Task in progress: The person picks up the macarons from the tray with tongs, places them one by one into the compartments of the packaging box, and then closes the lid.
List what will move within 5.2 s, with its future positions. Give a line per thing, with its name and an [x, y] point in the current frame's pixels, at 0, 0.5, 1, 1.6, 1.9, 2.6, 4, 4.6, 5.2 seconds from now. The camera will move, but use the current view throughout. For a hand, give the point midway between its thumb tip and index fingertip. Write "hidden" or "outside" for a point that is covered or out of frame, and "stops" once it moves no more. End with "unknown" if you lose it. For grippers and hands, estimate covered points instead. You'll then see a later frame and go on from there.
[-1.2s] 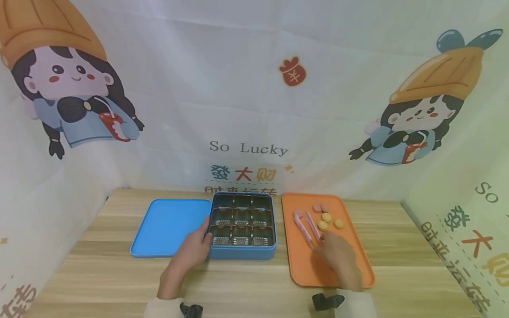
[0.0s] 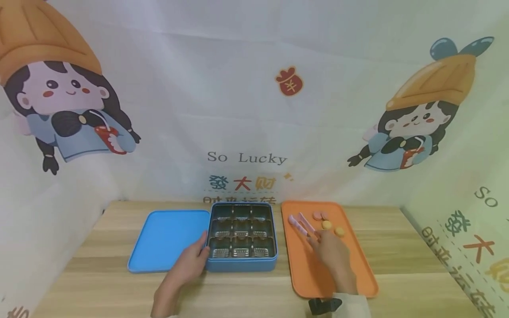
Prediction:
pink tongs: [305, 229] [292, 216] [277, 220] [275, 224] [275, 224] [312, 215] [333, 219] [308, 208] [278, 213]
pink macaron: [297, 219] [281, 199] [264, 207] [262, 212] [257, 214] stops
pink macaron: [324, 216] [324, 216] [324, 216] [324, 216] [324, 216] hidden [326, 206] [298, 191] [268, 199]
right hand: [300, 233] [288, 225] [276, 227] [274, 230] [274, 230] [307, 220] [322, 223] [301, 213] [276, 220]

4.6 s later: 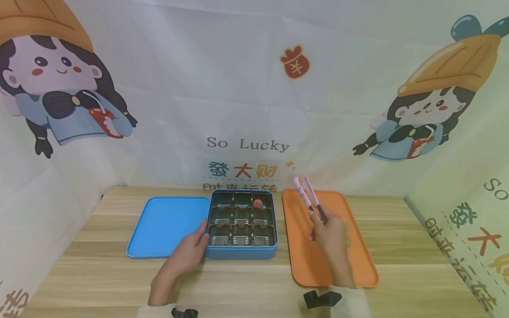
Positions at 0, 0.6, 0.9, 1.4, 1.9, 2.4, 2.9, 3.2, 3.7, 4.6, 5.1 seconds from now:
pink tongs: [310, 198] [279, 203] [264, 205] [259, 207] [271, 205] [304, 204] [318, 210] [321, 211] [325, 213] [316, 208] [303, 202]
pink macaron: [301, 181] [269, 189] [255, 193] [243, 203] stops
pink macaron: [318, 204] [318, 204] [318, 204] [318, 204] [318, 204] [318, 204] [318, 204] [318, 204] [320, 204] [311, 199] [296, 190]
right hand: [303, 203] [277, 209] [266, 213] [258, 218] [270, 211] [299, 209] [310, 215] [313, 216] [315, 219] [310, 213] [297, 209]

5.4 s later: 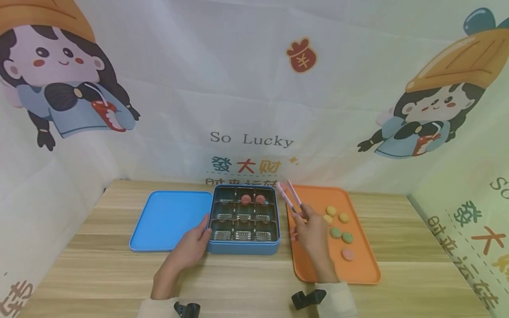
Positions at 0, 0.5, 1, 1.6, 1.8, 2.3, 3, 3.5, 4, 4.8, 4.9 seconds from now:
pink tongs: [291, 199] [265, 201] [242, 203] [237, 204] [237, 205] [238, 204] [272, 193] [327, 208] [333, 219] [343, 228] [343, 229]
pink macaron: [283, 185] [257, 188] [232, 193] [228, 196] [228, 196] [227, 198] [225, 204] stops
right hand: [288, 205] [267, 207] [247, 210] [242, 211] [242, 211] [243, 210] [275, 200] [327, 211] [336, 223] [344, 229] [343, 230]

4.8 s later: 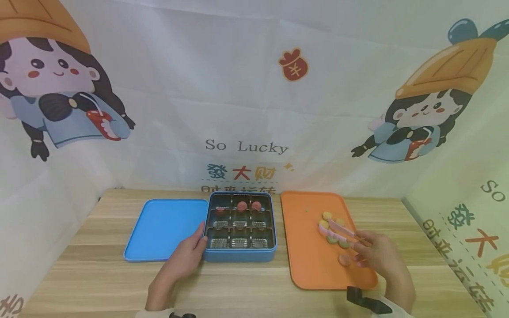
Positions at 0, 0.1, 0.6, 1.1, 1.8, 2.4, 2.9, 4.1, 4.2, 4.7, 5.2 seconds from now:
pink tongs: [340, 233] [339, 233] [338, 228] [335, 230] [338, 229] [330, 225] [327, 220] [293, 215] [291, 215] [289, 215] [284, 220]
yellow macaron: [324, 224] [324, 225] [319, 219] [316, 217] [316, 217] [316, 217] [313, 211] [276, 207] [275, 207] [272, 208] [266, 213]
right hand: [341, 234] [339, 234] [339, 229] [336, 230] [337, 228] [329, 227] [326, 222] [299, 219] [297, 219] [295, 219] [290, 222]

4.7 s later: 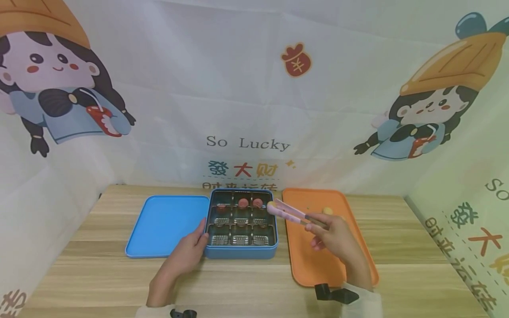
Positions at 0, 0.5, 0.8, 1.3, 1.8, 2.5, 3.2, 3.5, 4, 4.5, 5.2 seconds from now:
pink tongs: [290, 213] [285, 217] [284, 218] [307, 210] [337, 219] [336, 211] [314, 201] [302, 202] [284, 205] [269, 214] [272, 213]
yellow macaron: [273, 206] [267, 211] [259, 222] stops
yellow macaron: [328, 211] [328, 211] [328, 211] [328, 211] [328, 211] [326, 201] [300, 189] [287, 190] [268, 197] [251, 208] [241, 221]
right hand: [296, 217] [291, 219] [290, 220] [310, 215] [335, 221] [333, 215] [314, 209] [305, 208] [289, 211] [275, 217] [279, 215]

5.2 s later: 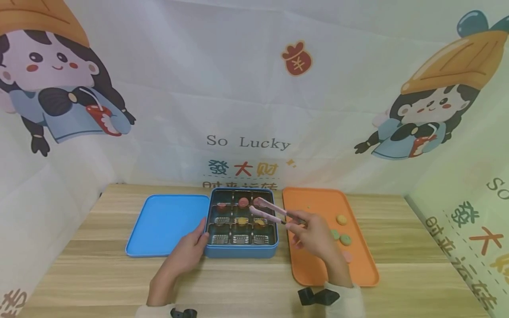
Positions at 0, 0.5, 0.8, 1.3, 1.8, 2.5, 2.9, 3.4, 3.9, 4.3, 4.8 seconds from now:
pink tongs: [272, 212] [335, 213] [350, 223] [349, 224] [330, 209] [307, 208] [302, 209] [291, 208] [259, 213] [238, 218] [256, 213]
yellow macaron: [341, 219] [341, 219] [341, 219] [339, 215] [318, 200] [292, 201] [286, 202] [274, 201] [241, 206] [223, 213] [222, 220]
right hand: [280, 214] [333, 216] [344, 224] [345, 224] [330, 215] [310, 214] [305, 214] [296, 214] [265, 216] [247, 220] [267, 216]

